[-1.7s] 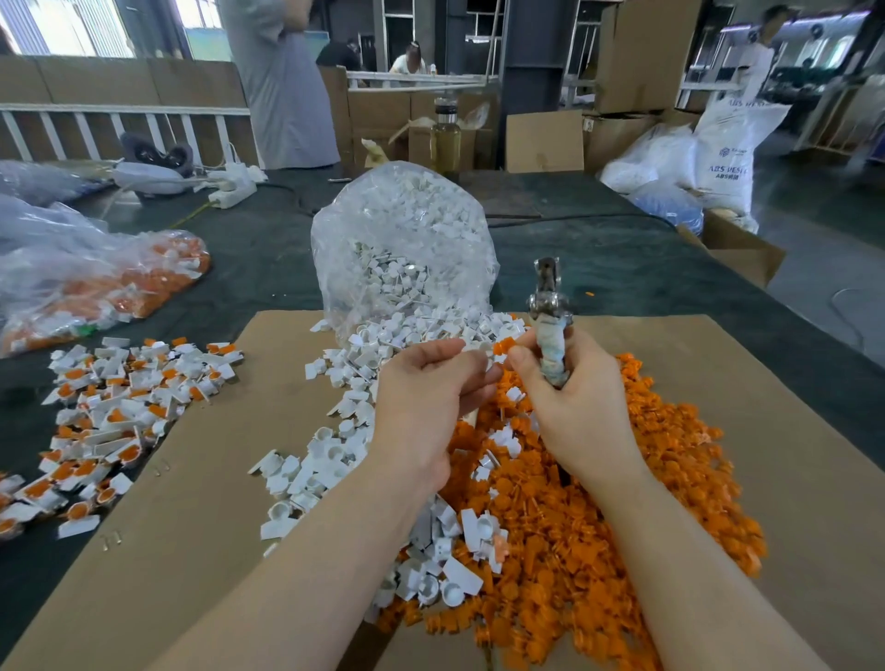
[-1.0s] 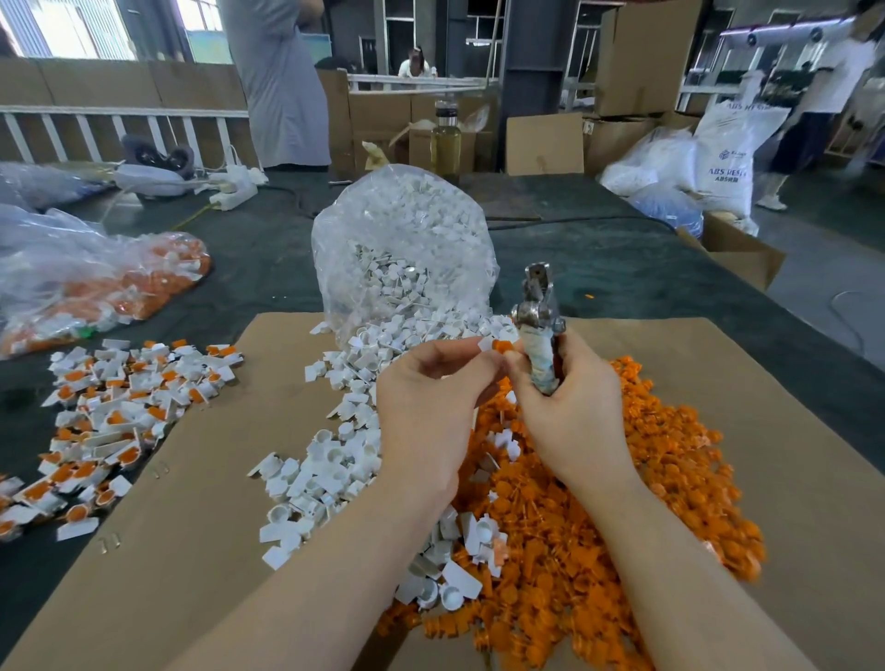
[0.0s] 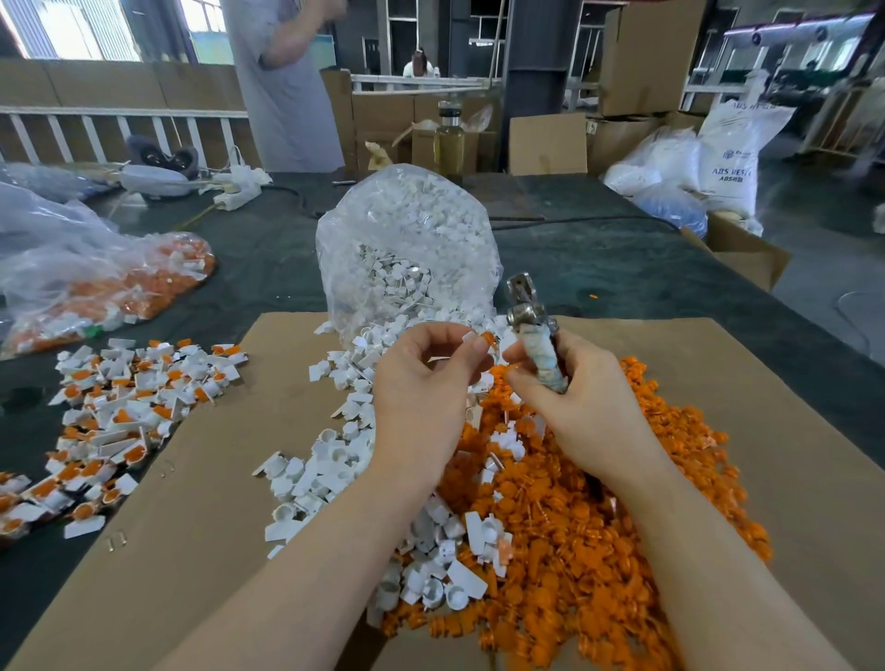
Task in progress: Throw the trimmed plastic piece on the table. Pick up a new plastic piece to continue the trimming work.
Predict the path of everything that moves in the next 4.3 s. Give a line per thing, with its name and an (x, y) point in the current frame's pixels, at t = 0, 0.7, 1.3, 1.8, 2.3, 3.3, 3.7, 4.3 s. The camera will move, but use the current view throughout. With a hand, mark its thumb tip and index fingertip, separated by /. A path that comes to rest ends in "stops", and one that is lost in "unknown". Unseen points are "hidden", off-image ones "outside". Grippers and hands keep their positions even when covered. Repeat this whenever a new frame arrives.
metal pliers with taped red handles: (535, 338) (524, 366) (520, 371) (520, 368) (514, 372) (549, 374) (526, 362) (496, 376)
small white and orange plastic piece: (481, 338) (480, 334) (477, 335) (265, 350) hidden hidden hidden hidden
left hand: (478, 337)/(477, 335) (477, 335)/(482, 335) (472, 333)/(480, 336) (270, 343)/(284, 339) (514, 335)/(495, 337) (441, 403)/(411, 353) (462, 413)/(455, 350) (461, 393)/(453, 366)
right hand: (507, 366)/(508, 352) (503, 406)/(503, 396) (520, 411)/(516, 407) (513, 398)/(524, 397) (510, 409)/(520, 383) (568, 397)/(592, 405) (538, 384)/(551, 389) (500, 409)/(517, 404)

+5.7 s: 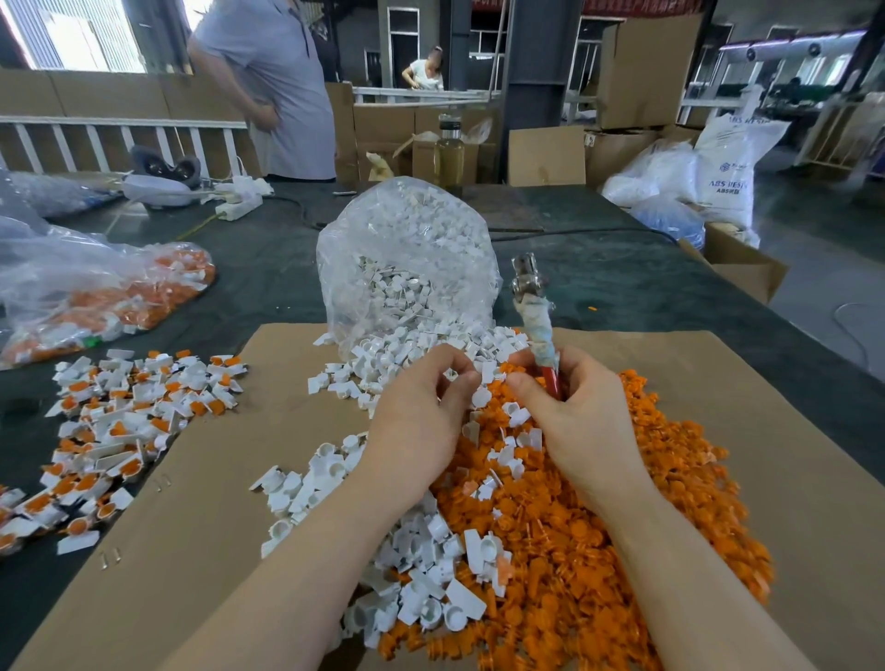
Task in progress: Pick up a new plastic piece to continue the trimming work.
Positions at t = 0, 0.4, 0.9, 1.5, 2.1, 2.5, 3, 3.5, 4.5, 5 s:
metal pliers with taped red handles: (536, 321) (529, 323) (519, 327) (530, 317) (524, 318) (517, 322) (528, 348) (512, 375) (560, 371) (533, 388)
small white and orange plastic piece: (454, 375) (483, 386) (484, 400) (488, 370) (502, 369) (500, 367) (463, 346) (457, 342) (220, 360) hidden
left hand: (475, 363)/(478, 379) (492, 371)/(496, 395) (491, 412)/(483, 396) (488, 375)/(474, 350) (498, 369)/(502, 353) (500, 368)/(497, 356) (468, 350)/(461, 339) (462, 347)/(455, 332) (177, 422)/(174, 422) (419, 360)/(414, 355)
right hand: (504, 366)/(513, 354) (502, 369)/(508, 361) (504, 374)/(507, 355) (503, 369)/(525, 341) (502, 371)/(521, 341) (503, 374)/(513, 348) (517, 413)/(513, 389) (516, 438)/(497, 406) (559, 399)/(574, 409) (542, 410)/(561, 414)

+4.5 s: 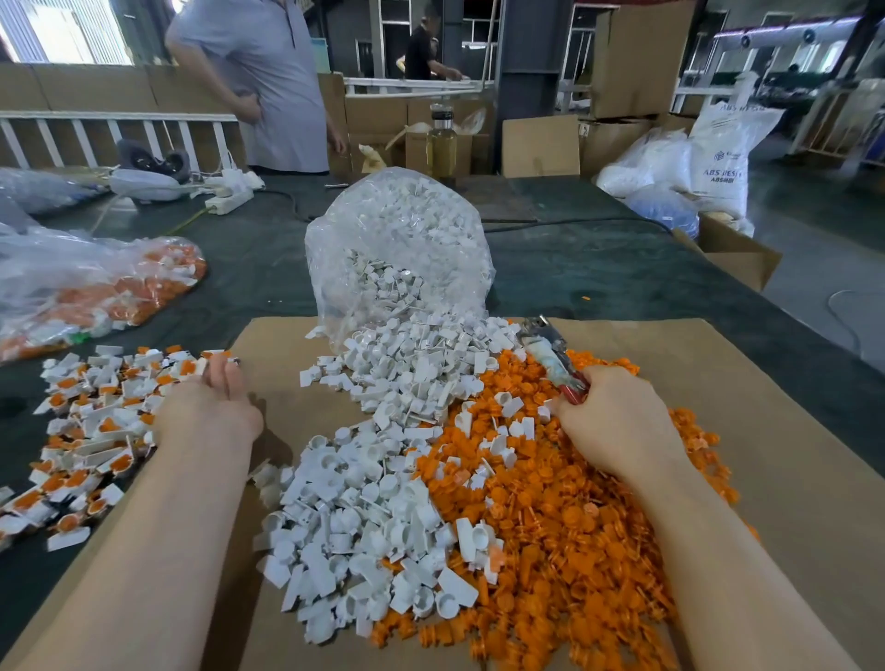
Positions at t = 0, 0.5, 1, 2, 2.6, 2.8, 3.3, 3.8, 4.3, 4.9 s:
metal pliers with taped red handles: (553, 361) (526, 379) (536, 373) (524, 381) (561, 312) (549, 310) (506, 328) (524, 316) (526, 311) (518, 311)
small white and orange plastic piece: hidden hidden (419, 398) (448, 365) (506, 402) (506, 398) (494, 392) (491, 376) (493, 357) (493, 359)
left hand: (167, 418)/(165, 419) (410, 353)/(405, 347) (414, 391)/(425, 379) (451, 352)/(447, 361) (496, 400)/(504, 388) (511, 400)/(511, 400) (497, 394)/(495, 387) (486, 377)/(485, 377) (495, 368)/(494, 371) (492, 362)/(491, 369)
right hand: (552, 390)/(567, 399) (536, 401)/(554, 404) (545, 396)/(565, 403) (537, 410)/(550, 409) (514, 359)/(527, 352) (497, 363)/(516, 356) (498, 378)/(504, 366) (502, 357)/(513, 351) stops

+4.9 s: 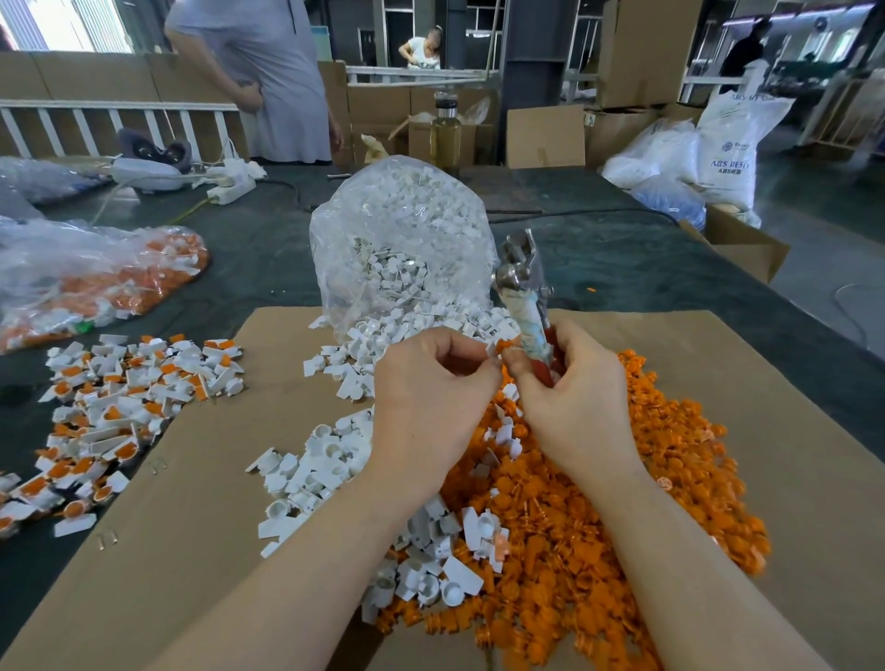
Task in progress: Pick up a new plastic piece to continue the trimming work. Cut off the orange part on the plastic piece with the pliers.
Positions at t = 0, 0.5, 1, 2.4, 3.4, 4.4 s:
metal pliers with taped red handles: (524, 300) (514, 321) (512, 352) (538, 366) (553, 336) (519, 317)
small white and orange plastic piece: (498, 349) (473, 343) (458, 332) (223, 346) hidden hidden
small white and orange plastic piece: hidden hidden hidden hidden (421, 376) (490, 356)
left hand: (497, 352)/(496, 359) (476, 341)/(467, 350) (459, 330)/(455, 335) (241, 366)/(251, 345) (423, 371)/(422, 363) (488, 363)/(486, 365)
right hand: (503, 347)/(516, 345) (502, 377)/(502, 367) (514, 418)/(501, 400) (548, 390)/(561, 389) (540, 366)/(551, 352) (501, 354)/(507, 343)

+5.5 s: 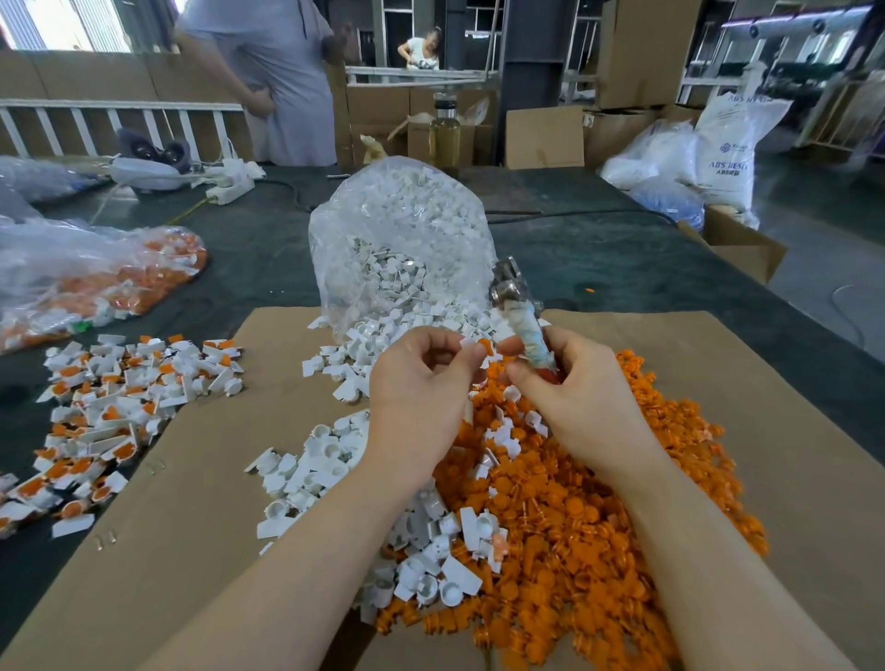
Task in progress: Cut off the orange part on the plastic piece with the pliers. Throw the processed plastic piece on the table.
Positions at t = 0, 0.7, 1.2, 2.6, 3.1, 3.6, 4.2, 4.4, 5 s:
metal pliers with taped red handles: (521, 320) (517, 320) (516, 335) (507, 362) (518, 356) (544, 367) (534, 379) (537, 380) (543, 347)
small white and orange plastic piece: (478, 344) (490, 349) (467, 338) (457, 330) (370, 307) (311, 344) (244, 385) stops
left hand: (478, 339)/(471, 346) (487, 344)/(481, 353) (467, 335)/(463, 340) (459, 332)/(460, 336) (386, 315)/(387, 314) (246, 430)/(229, 384) (434, 395)/(431, 392) (425, 389)/(433, 388) (437, 401)/(448, 390)
right hand: (506, 362)/(499, 343) (497, 357)/(504, 354) (498, 378)/(506, 370) (501, 413)/(491, 404) (508, 381)/(520, 389) (554, 390)/(567, 393) (547, 406)/(565, 398) (562, 407)/(575, 409) (530, 374)/(549, 365)

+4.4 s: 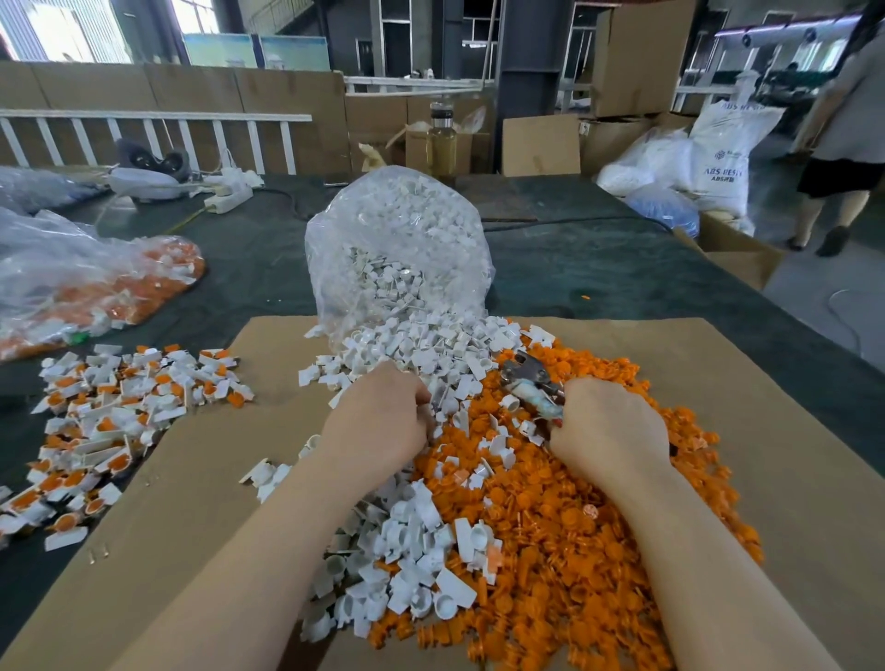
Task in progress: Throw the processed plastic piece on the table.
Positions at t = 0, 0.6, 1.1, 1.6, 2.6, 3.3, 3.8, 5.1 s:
metal pliers with taped red handles: (532, 389) (538, 356) (536, 332) (527, 324) (512, 329) (512, 362) (510, 370) (564, 368)
small white and orange plastic piece: hidden hidden (449, 386) (478, 367) (485, 366) (458, 334) (461, 336) hidden
left hand: (421, 398)/(429, 398) (433, 411)/(444, 399) (463, 387)/(446, 389) (481, 367)/(471, 369) (488, 361)/(479, 372) (459, 335)/(452, 338) (468, 339)/(459, 338) (440, 381)/(428, 370)
right hand: (558, 416)/(571, 418) (525, 383)/(544, 374) (509, 367)/(519, 358) (495, 369)/(515, 334) (496, 374)/(501, 345) (503, 401)/(498, 396) (499, 397)/(495, 404) (575, 401)/(592, 376)

